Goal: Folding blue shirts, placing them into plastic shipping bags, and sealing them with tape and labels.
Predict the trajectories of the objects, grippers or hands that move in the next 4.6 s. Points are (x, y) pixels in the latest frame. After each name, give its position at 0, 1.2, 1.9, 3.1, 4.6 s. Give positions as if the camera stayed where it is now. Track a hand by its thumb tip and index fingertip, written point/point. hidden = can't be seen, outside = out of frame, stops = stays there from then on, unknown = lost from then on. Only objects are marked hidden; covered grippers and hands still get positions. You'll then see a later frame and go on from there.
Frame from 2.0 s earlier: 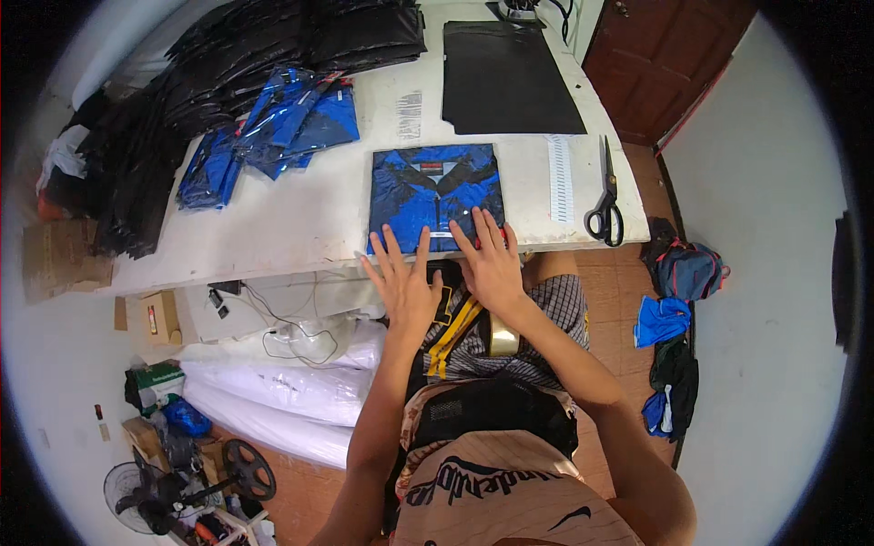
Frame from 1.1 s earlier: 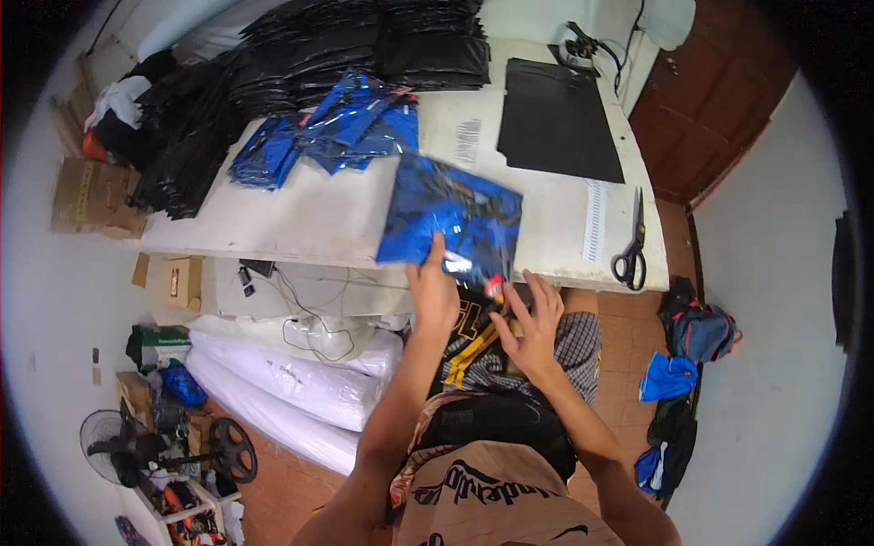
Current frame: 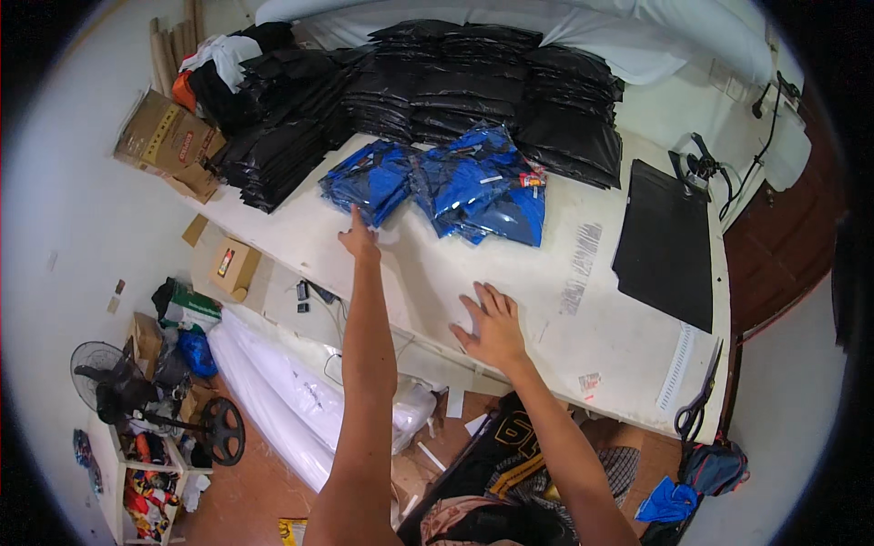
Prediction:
stack of bagged blue shirts: (367, 180) (342, 171) (325, 166) (464, 258) (458, 271)
left hand: (335, 205)/(325, 227) (322, 183)/(317, 187) (305, 160)/(299, 159) (416, 267)/(394, 271) (576, 332)/(588, 304)
right hand: (441, 330)/(450, 299) (442, 343)/(457, 304) (437, 336)/(455, 296) (502, 253)/(509, 253) (588, 336)/(606, 309)

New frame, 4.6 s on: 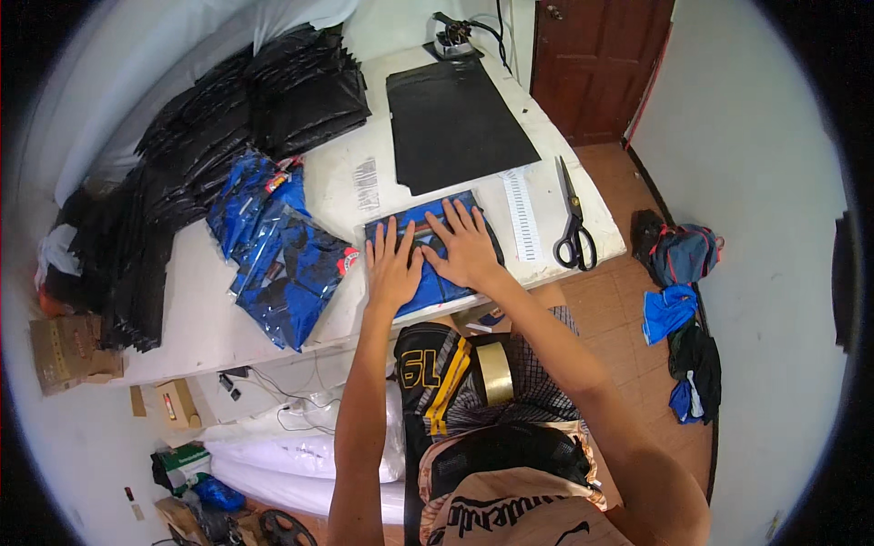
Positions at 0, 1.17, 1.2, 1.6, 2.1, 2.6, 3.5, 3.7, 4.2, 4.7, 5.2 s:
large black scissors: (572, 221) (572, 221) (572, 221) (572, 221) (572, 221) (572, 221) (577, 213) (597, 234) (596, 395) (581, 402) (563, 403)
left hand: (417, 250)/(410, 221) (425, 276)/(399, 237) (428, 272)/(406, 236) (425, 275)/(413, 250) (477, 386)/(478, 364) (492, 398)/(488, 370) (487, 395)/(491, 389) (487, 397)/(492, 390) (490, 405)/(494, 397) (493, 427)/(498, 419) (488, 432)/(495, 423)
right hand: (426, 246)/(429, 214) (444, 247)/(440, 218) (443, 252)/(436, 224) (466, 284)/(456, 257) (509, 385)/(512, 349) (511, 388)/(511, 356) (574, 239)/(583, 241) (601, 255)/(596, 259) (629, 422)/(627, 418) (626, 416)/(625, 415) (616, 408)/(620, 404)

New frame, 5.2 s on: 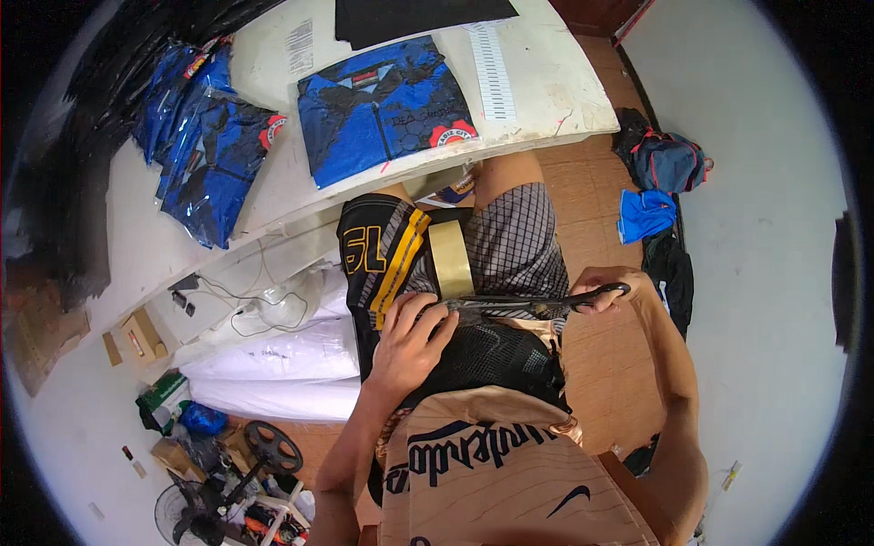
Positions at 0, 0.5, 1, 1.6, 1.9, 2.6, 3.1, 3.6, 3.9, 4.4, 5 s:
large black scissors: (535, 300) (528, 293) (542, 301) (580, 88) (564, 77) (563, 79) (570, 84) (570, 84) (570, 84) (567, 84) (581, 126)
white strip of size labels: (492, 72) (492, 72) (492, 72) (492, 72) (492, 72) (492, 72) (492, 72) (492, 72) (492, 72) (492, 72) (514, 112)
piece of clear tape: hidden hidden (438, 313) (431, 218) (411, 215) (421, 183) (425, 192) (424, 196) (430, 202) hidden hidden
left hand: (445, 331)/(453, 320) (442, 334)/(454, 318) (444, 325)/(444, 311) (422, 259)/(419, 230) (408, 244)/(405, 218) (404, 195)/(405, 178) (394, 192)/(403, 177) (396, 195)/(408, 182) (395, 210)/(415, 206) (512, 168)/(510, 152) (490, 162)/(518, 134)
right hand: (597, 314)/(600, 309) (588, 301)/(590, 299) (600, 324)/(606, 307) (581, 126)/(593, 123) (568, 118)/(579, 108) (569, 126)/(583, 104) (520, 140)/(514, 108) (436, 183)/(399, 159) (446, 165)/(421, 145) (568, 129)/(575, 112) (568, 170)/(576, 167)

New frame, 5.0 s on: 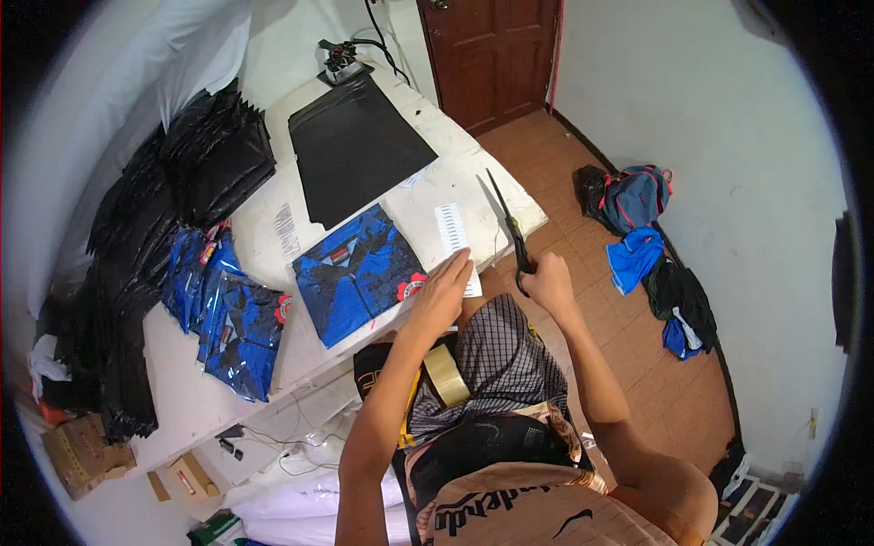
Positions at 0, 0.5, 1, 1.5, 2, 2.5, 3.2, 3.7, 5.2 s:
large black scissors: (513, 235) (528, 256) (537, 274) (495, 337) (482, 351) (480, 351) (478, 351) (479, 349) (507, 285)
white strip of size labels: (457, 248) (463, 312) (446, 321) (381, 313) (368, 326) (363, 328) (363, 327) (368, 324) (442, 208)
left hand: (455, 294)/(469, 263) (440, 345)/(450, 334) (475, 333)/(471, 308) (413, 301)/(416, 283) (413, 304)/(412, 287) (410, 302)/(411, 289) (407, 300)/(412, 289) (413, 300)/(415, 287) (457, 240)/(443, 233)
right hand: (521, 274)/(528, 267) (503, 276)/(508, 286) (490, 304)/(508, 310) (490, 402)/(500, 395) (484, 421)/(504, 409) (481, 422)/(504, 409) (479, 420)/(503, 409) (478, 415)/(504, 408) (499, 316)/(514, 337)

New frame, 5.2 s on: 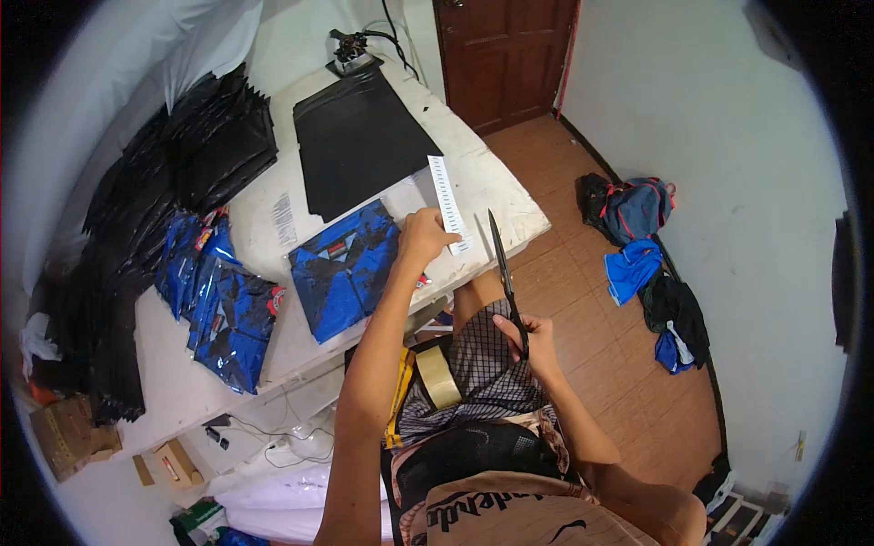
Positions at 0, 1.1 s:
large black scissors: (508, 288) (504, 214)
white strip of size labels: (447, 205) (472, 212)
left hand: (459, 238)/(445, 231) (433, 299)/(425, 285)
right hand: (497, 319)/(511, 341) (511, 243)/(523, 236)

